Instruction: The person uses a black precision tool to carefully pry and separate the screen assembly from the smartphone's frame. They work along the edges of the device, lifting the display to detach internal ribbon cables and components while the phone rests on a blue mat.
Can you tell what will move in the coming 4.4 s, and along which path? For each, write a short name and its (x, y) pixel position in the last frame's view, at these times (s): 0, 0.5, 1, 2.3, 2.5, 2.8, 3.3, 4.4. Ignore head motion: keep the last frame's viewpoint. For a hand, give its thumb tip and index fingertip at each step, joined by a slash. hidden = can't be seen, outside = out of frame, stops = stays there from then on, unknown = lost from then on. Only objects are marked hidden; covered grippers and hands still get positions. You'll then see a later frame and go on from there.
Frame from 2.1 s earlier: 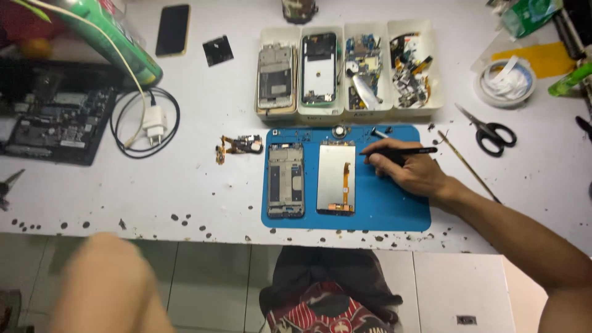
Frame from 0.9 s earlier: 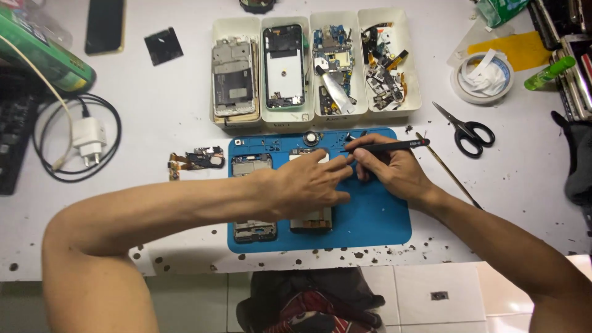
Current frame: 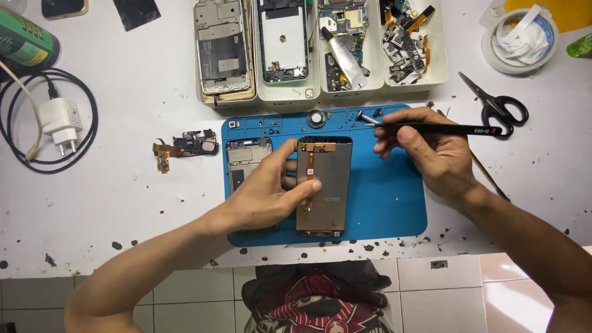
black precision tweezers: (437, 129) (405, 137) (402, 130) (387, 141) (386, 143) (387, 138) (385, 141) (381, 141)
left hand: (317, 186)/(317, 161) (305, 188)/(292, 140) (326, 208)/(328, 166) (329, 222)/(333, 177) stops
right hand: (400, 129)/(384, 120) (371, 145)/(360, 135) (368, 144)/(366, 130) (353, 147)/(359, 138) (352, 148)/(358, 140) (353, 148)/(358, 138) (350, 148)/(357, 137) (348, 147)/(352, 136)

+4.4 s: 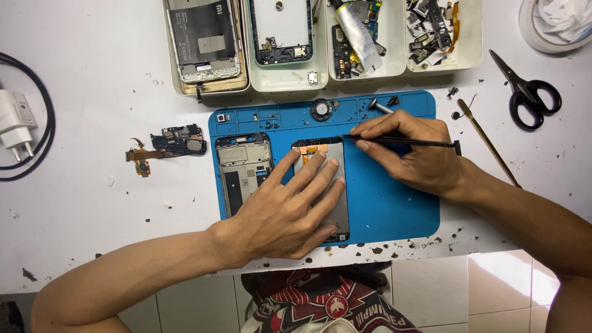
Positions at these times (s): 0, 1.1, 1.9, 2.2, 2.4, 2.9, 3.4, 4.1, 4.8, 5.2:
black precision tweezers: (399, 141) (412, 130) (407, 131) (405, 129) (407, 126) (402, 128) (404, 128) (397, 132) (395, 140) (397, 134)
left hand: (338, 232)/(343, 183) (334, 208)/(337, 177) (332, 207)/(335, 179) (334, 206)/(335, 179) (333, 206)/(333, 181) (333, 208)/(334, 180) (333, 207)/(333, 180) (333, 207)/(334, 180) (327, 204)/(334, 182) (327, 204)/(334, 182)
right hand: (359, 146)/(365, 134) (372, 144)/(377, 131) (367, 143)/(372, 130) (367, 144)/(372, 130) (366, 140)/(374, 128) (361, 140)/(369, 126) (363, 140)/(372, 128) (357, 145)/(365, 129) (354, 145)/(359, 137) (359, 136)/(365, 129)

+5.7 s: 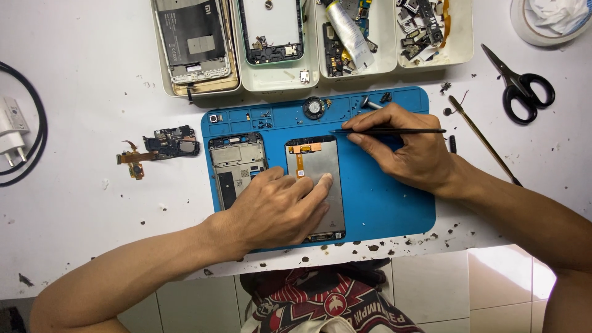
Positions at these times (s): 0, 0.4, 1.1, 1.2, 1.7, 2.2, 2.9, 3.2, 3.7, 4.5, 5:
black precision tweezers: (389, 131) (399, 124) (398, 124) (397, 123) (398, 121) (398, 122) (398, 122) (398, 119) (399, 120) (400, 118) (405, 115)
right hand: (352, 131)/(356, 126) (358, 130)/(362, 125) (356, 132)/(361, 128) (356, 132)/(361, 128) (356, 131)/(361, 126) (357, 129)/(362, 125) (357, 128)/(362, 124) (358, 130)/(362, 126) (359, 127)/(361, 124) (359, 129)/(364, 125) (365, 128)/(368, 120)

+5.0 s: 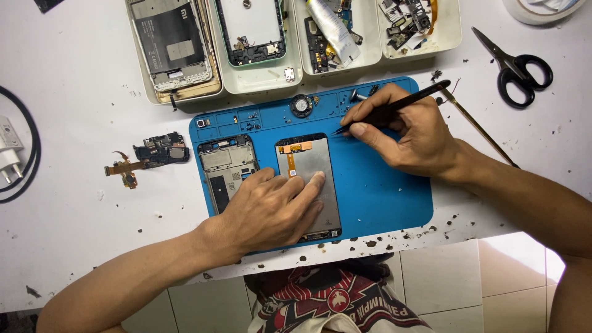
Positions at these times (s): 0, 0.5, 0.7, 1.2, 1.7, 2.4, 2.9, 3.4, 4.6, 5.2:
black precision tweezers: (392, 108) (387, 117) (386, 117) (381, 109) (386, 112) (381, 104) stops

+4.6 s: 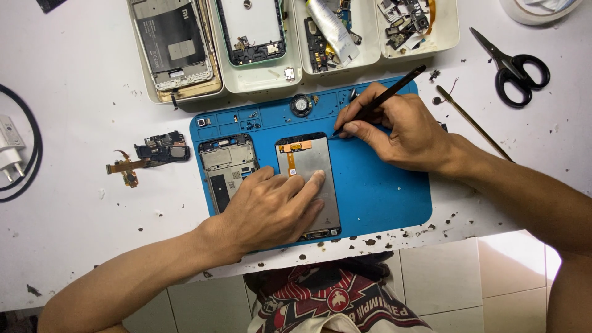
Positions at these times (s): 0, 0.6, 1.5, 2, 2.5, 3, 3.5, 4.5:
black precision tweezers: (378, 102) (382, 104) (382, 95) (370, 151) (390, 115) (386, 119) (386, 116) (390, 107)
left hand: (317, 201)/(322, 178) (316, 201)/(320, 177) (317, 201)/(320, 177) (315, 194)/(320, 183) (304, 190)/(306, 193) (313, 200)/(321, 186) (315, 199)/(322, 188) (316, 248)/(316, 227)
right hand: (348, 123)/(346, 117) (349, 124)/(347, 113) (349, 121)/(347, 110) (346, 175)/(343, 162) (360, 136)/(357, 125) (346, 130)/(349, 122) (346, 127)/(349, 119) (353, 128)/(355, 118)

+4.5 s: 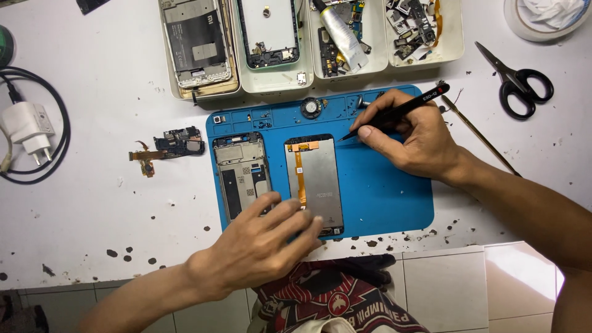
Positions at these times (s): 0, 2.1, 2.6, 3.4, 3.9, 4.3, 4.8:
black precision tweezers: (396, 113) (383, 113) (386, 112) (386, 113) (357, 131) (350, 129) (348, 131)
right hand: (360, 132)/(362, 121) (358, 129)/(357, 122) (358, 130)/(359, 126) (357, 130)/(357, 117) (330, 135)/(321, 130) (329, 133)/(321, 131) (327, 135)/(318, 134)

